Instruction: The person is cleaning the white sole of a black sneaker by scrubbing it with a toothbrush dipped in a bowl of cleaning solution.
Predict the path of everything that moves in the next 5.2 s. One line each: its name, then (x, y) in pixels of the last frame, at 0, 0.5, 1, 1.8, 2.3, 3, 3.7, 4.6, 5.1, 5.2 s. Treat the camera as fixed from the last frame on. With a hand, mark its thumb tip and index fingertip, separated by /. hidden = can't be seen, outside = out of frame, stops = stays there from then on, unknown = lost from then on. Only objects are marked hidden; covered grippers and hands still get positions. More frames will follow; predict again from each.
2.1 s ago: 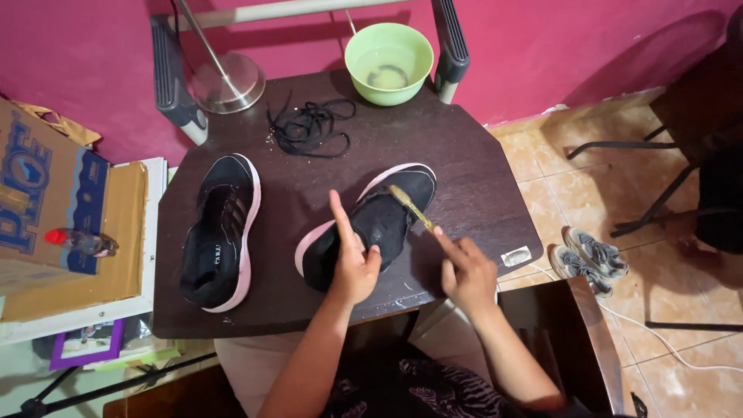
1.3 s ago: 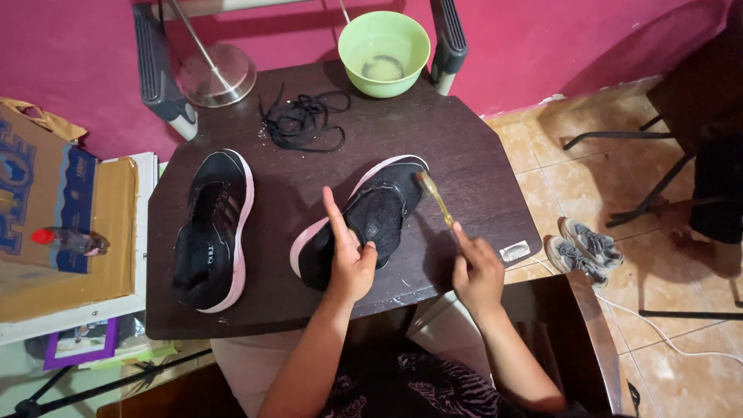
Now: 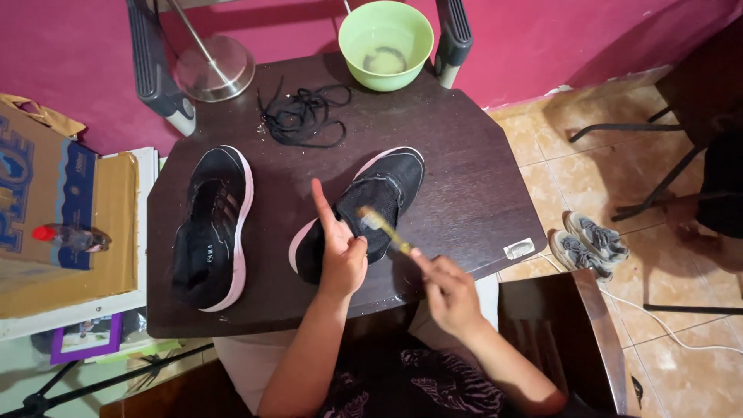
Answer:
black sneaker with white sole: (363, 212) (361, 211) (359, 208) (363, 207) (363, 209) (364, 212) (368, 235) (370, 234) (362, 220) (361, 215)
yellow toothbrush: (395, 238) (392, 246) (406, 243) (409, 243) (423, 209) (434, 185) (427, 210) (426, 218) (434, 202) (465, 181)
left hand: (368, 240)/(314, 186) (369, 240)/(318, 182) (365, 241)/(319, 181) (367, 236)/(315, 179) (370, 242)/(318, 183) (372, 248)/(321, 191) (399, 284)/(393, 252) (405, 271)/(397, 272) (407, 250)/(381, 243) (421, 247)/(373, 212)
right hand: (437, 269)/(420, 246) (436, 274)/(420, 251) (447, 266)/(430, 244) (439, 277)/(423, 259) (448, 252)/(436, 230) (452, 234)/(440, 206) (459, 260)/(443, 233) (462, 264)/(447, 237) (466, 244)/(452, 219) (476, 233)/(466, 204)

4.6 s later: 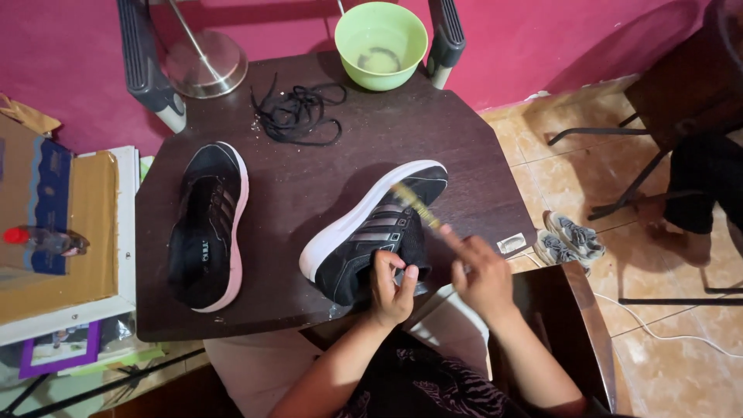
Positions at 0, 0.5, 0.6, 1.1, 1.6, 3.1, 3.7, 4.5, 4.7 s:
black sneaker with white sole: (371, 230) (364, 216) (365, 210) (364, 192) (363, 191) (357, 197) (350, 198) stops
yellow toothbrush: (425, 214) (431, 199) (460, 178) (440, 164) (408, 215) (399, 239) (384, 205) (363, 227) (371, 225)
left hand: (407, 266)/(398, 267) (408, 245)/(382, 238) (424, 241)/(375, 208) (379, 198)/(343, 159) (358, 185)/(339, 135) (333, 264)/(319, 223) (320, 236)/(288, 210) (326, 248)/(291, 210) (324, 246)/(289, 209)
right hand: (461, 259)/(446, 232) (462, 240)/(449, 215) (471, 229)/(462, 201) (460, 206)/(446, 182) (450, 242)/(429, 226) (440, 258)/(419, 245) (420, 243)/(403, 221) (403, 251)/(389, 244) (410, 260)/(392, 242)

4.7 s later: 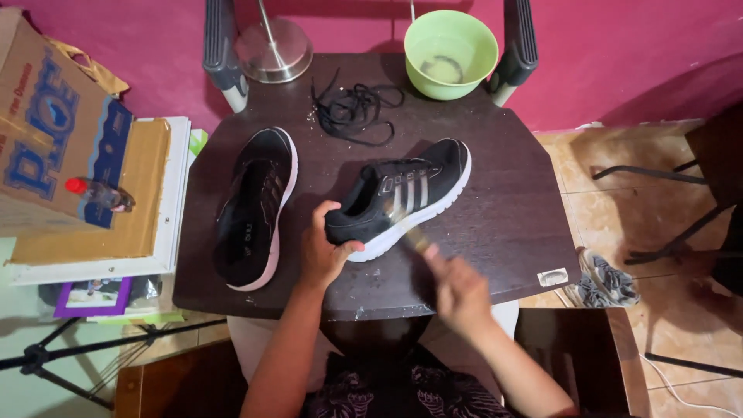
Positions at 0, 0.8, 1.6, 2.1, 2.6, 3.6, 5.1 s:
yellow toothbrush: (412, 235) (435, 219) (444, 213) (429, 213) (399, 237) (378, 255) (418, 207)
left hand: (364, 248)/(334, 205) (357, 247)/(330, 203) (377, 270)/(333, 211) (375, 267)/(331, 206) stops
right hand: (447, 276)/(432, 255) (461, 264)/(449, 241) (461, 266)/(448, 253) (449, 266)/(436, 246) (443, 271)/(426, 251) (426, 286)/(405, 268) (458, 219)/(445, 214)

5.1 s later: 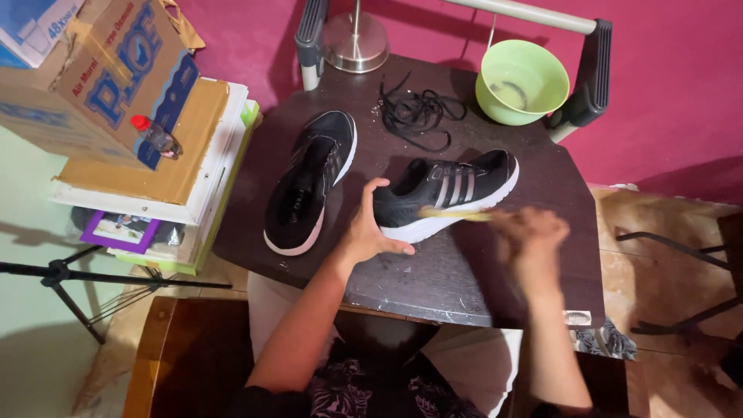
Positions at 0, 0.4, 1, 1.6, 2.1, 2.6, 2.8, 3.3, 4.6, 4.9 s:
yellow toothbrush: (464, 215) (465, 210) (466, 210) (471, 209) (444, 237) (473, 219) (480, 217) (502, 194) (437, 236) (429, 234)
right hand: (501, 235)/(490, 227) (502, 236)/(493, 228) (497, 242)/(487, 237) (497, 247)/(489, 239) (484, 264)/(475, 256) (503, 248)/(496, 239) (508, 235)/(505, 226) (535, 198)/(534, 190) (464, 253)/(468, 252) (458, 258)/(458, 251)

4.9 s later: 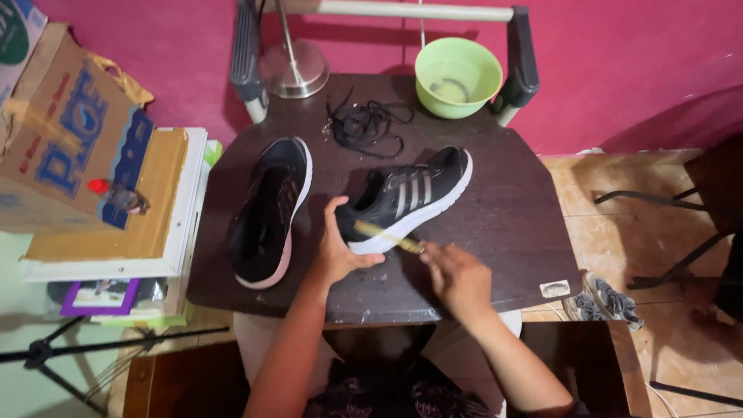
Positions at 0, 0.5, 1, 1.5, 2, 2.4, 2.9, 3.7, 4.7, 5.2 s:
yellow toothbrush: (396, 240) (446, 204) (442, 223) (407, 243) (418, 234) (429, 222) (419, 238) (429, 227) (397, 253) (398, 249)
right hand: (428, 258)/(427, 251) (465, 239)/(465, 231) (468, 257)/(464, 256) (438, 270)/(429, 265) (448, 261)/(438, 252) (455, 255)/(447, 243) (445, 269)/(436, 263) (455, 271)/(445, 253) (435, 283)/(420, 272) (437, 284)/(423, 265)

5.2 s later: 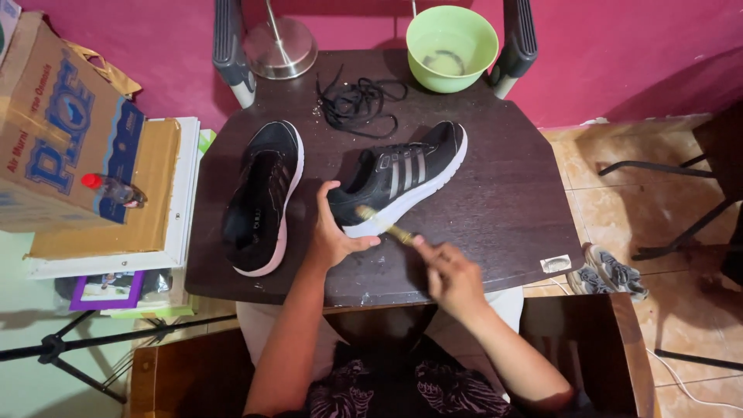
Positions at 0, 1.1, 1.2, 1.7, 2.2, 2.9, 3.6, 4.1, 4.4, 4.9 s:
black sneaker with white sole: (397, 179) (397, 177) (396, 178) (396, 178) (363, 166) (343, 168) (342, 169) (350, 171) (378, 183) (364, 200)
yellow toothbrush: (392, 230) (395, 222) (419, 200) (526, 188) (501, 185) (485, 47) (487, 41) (493, 57) (478, 59) (480, 51)
left hand: (382, 242)/(337, 184) (381, 240)/(335, 182) (381, 243)/(337, 184) (386, 247)/(338, 195) (368, 257)/(335, 226) (344, 241)/(344, 223) (339, 234)/(346, 221) (352, 231)/(370, 217) (375, 237)/(396, 231) (415, 248)/(422, 238)
right hand: (433, 263)/(417, 245) (442, 251)/(424, 233) (451, 246)/(432, 227) (522, 224)/(531, 202) (500, 223)/(509, 200) (500, 80)/(488, 59) (502, 77)/(495, 51) (507, 91)/(498, 58) (500, 100)/(488, 69) (501, 102)/(492, 70)

